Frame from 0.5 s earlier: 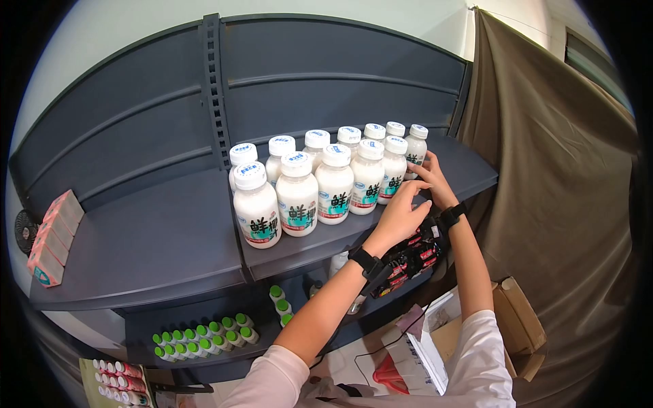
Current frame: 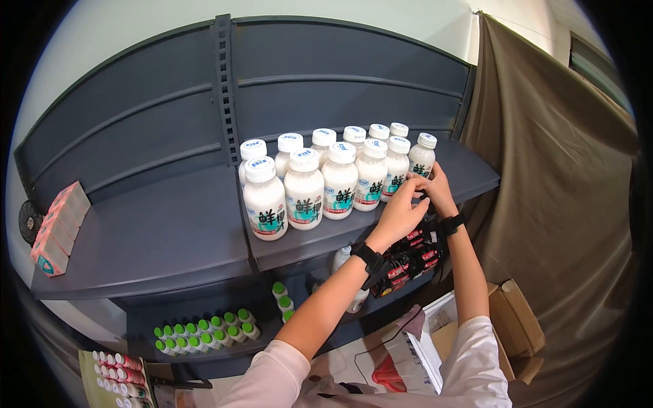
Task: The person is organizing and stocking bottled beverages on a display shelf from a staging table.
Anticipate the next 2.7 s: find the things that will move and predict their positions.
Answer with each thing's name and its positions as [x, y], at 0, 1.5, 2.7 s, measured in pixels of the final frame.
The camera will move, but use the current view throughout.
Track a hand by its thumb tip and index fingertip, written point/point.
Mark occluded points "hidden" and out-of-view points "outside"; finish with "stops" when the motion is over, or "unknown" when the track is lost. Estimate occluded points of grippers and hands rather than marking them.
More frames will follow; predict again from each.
white coconut drink bottle: [421, 158] [114, 389] [106, 403]
left hand: [429, 202]/[427, 182] [113, 394]/[97, 381] [106, 398]/[104, 399]
right hand: [412, 173]/[418, 161] [132, 400]/[113, 381] outside/[113, 399]

